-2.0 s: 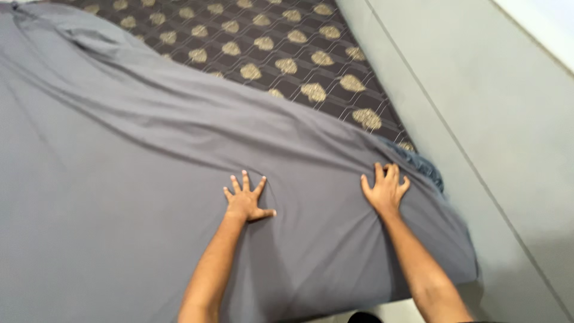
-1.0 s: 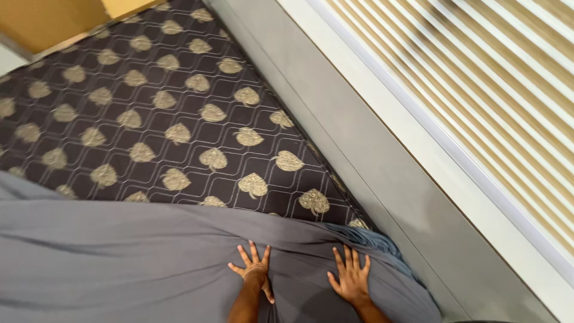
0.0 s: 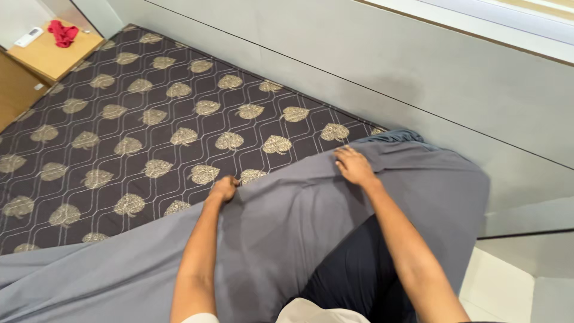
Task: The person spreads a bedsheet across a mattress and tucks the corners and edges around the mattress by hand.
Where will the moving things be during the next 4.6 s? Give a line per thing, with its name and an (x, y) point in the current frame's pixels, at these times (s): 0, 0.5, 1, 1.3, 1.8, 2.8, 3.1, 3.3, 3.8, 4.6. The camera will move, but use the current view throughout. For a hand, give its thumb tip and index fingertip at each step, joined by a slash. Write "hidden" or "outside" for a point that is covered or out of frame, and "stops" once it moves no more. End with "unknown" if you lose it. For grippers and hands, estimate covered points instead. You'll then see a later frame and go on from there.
grey fitted bedsheet: (251, 247) (262, 255) (260, 233) (260, 233) (254, 244) (251, 238) (238, 237) (224, 241) (138, 244) (108, 237)
left hand: (235, 184)/(236, 181) (258, 223)/(265, 223) (239, 156)/(229, 156) (255, 156)/(252, 157) (255, 184)/(258, 180) (228, 148)/(223, 143) (187, 185)/(171, 172) (181, 180)/(178, 172) (164, 172)/(153, 165) (149, 159)/(137, 162)
right hand: (337, 164)/(334, 152) (322, 186)/(322, 180) (317, 151)/(317, 144) (322, 147)/(322, 140) (316, 143)/(324, 132) (289, 186)/(290, 152) (266, 193)/(270, 159) (264, 194)/(268, 161) (264, 196)/(272, 160) (240, 156)/(244, 135)

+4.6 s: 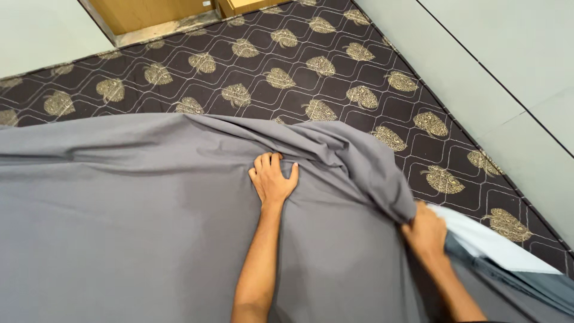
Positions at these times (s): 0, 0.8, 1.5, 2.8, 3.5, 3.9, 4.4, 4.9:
grey fitted bedsheet: (206, 224) (210, 216) (201, 211) (209, 199) (231, 197) (292, 193) (316, 205) (330, 206)
left hand: (295, 164)/(281, 158) (278, 157)/(274, 157) (267, 160)/(257, 150) (280, 168)/(265, 148) (301, 172)/(279, 145) (305, 173)/(286, 148) (311, 170)/(296, 153) (320, 173)/(308, 157)
right hand: (392, 221)/(413, 199) (335, 187)/(327, 168) (309, 173)/(305, 174) (340, 122)/(345, 116) (374, 196)/(378, 174) (414, 94)/(422, 82) (421, 196)/(440, 173) (446, 158)/(459, 150)

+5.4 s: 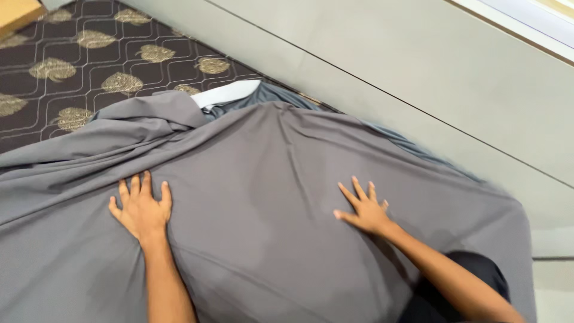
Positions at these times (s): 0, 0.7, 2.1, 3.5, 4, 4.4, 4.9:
grey fitted bedsheet: (251, 215) (236, 258) (307, 221) (302, 218) (292, 215) (292, 213) (307, 229)
left hand: (165, 184)/(145, 175) (201, 279)/(184, 252) (383, 165)/(372, 159) (384, 171)/(372, 156) (372, 159)/(354, 156) (373, 158)/(355, 156) (341, 146)/(320, 131)
right hand: (335, 218)/(340, 187) (367, 194)/(363, 169) (456, 215)/(457, 211) (453, 214)/(455, 204) (442, 199)/(438, 210) (440, 200)/(442, 216) (393, 202)/(404, 177)

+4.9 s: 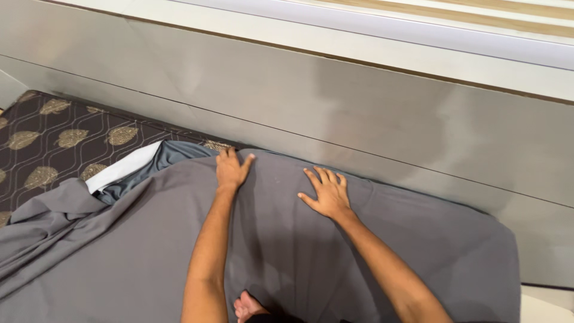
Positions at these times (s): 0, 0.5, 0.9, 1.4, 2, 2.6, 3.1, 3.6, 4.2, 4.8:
grey fitted bedsheet: (229, 247) (215, 266) (215, 255) (231, 245) (226, 241) (229, 236) (230, 229) (217, 235) (235, 239) (247, 241)
left hand: (251, 158)/(232, 149) (227, 187)/(226, 188) (229, 157)/(211, 142) (235, 147)/(230, 144) (246, 156)/(241, 151) (249, 144)/(239, 144) (246, 141)/(238, 143) (289, 174)/(278, 157) (291, 173)/(276, 159) (289, 173)/(275, 160)
right hand: (300, 198)/(307, 171) (298, 196)/(304, 172) (299, 196)/(304, 172) (300, 194)/(305, 171) (300, 193)/(304, 170) (303, 193)/(307, 170) (303, 192)/(309, 168) (299, 196)/(308, 166) (367, 215)/(369, 191) (426, 215)/(434, 199)

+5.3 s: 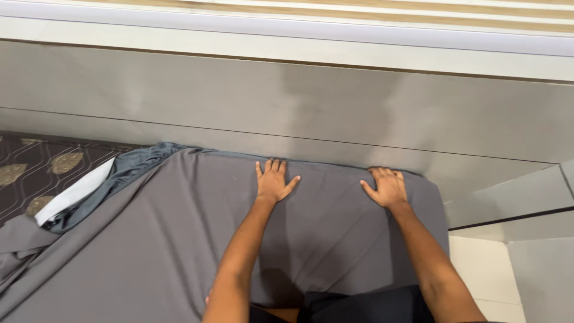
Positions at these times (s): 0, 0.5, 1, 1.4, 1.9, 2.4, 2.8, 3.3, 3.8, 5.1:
grey fitted bedsheet: (202, 242) (211, 241) (219, 236) (220, 233) (218, 239) (220, 237) (216, 236) (218, 240) (222, 237) (221, 244)
left hand: (297, 178)/(283, 161) (299, 173)/(284, 166) (296, 172)/(281, 164) (295, 171)/(281, 163) (295, 170)/(280, 162) (293, 162)/(277, 166) (289, 165)/(280, 167) (308, 182)/(295, 164) stops
right hand: (362, 183)/(370, 169) (357, 177)/(373, 182) (386, 191)/(397, 178) (361, 199)/(378, 175) (345, 191)/(361, 172) (348, 186)/(360, 170) (348, 185)/(360, 170) (347, 186)/(358, 170) (357, 183)/(368, 174) (323, 195)/(332, 173)

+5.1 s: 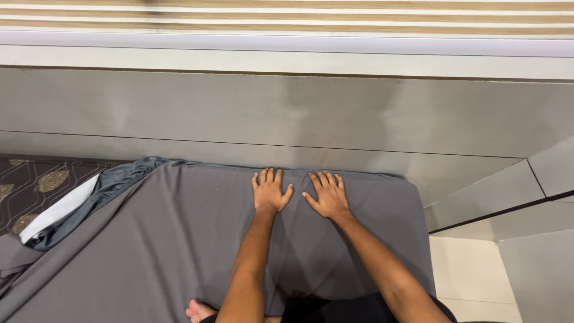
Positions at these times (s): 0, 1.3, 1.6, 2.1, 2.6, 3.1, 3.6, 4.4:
grey fitted bedsheet: (206, 247) (130, 309) outside outside outside outside outside outside
left hand: (292, 185)/(279, 169) (137, 312)/(102, 300) outside outside outside outside outside outside
right hand: (304, 194)/(312, 172) (302, 191)/(308, 171) (301, 191)/(307, 170) (286, 196)/(298, 173) outside/(158, 305) (168, 304)/(156, 273) (170, 299)/(158, 268) (175, 290)/(164, 257)

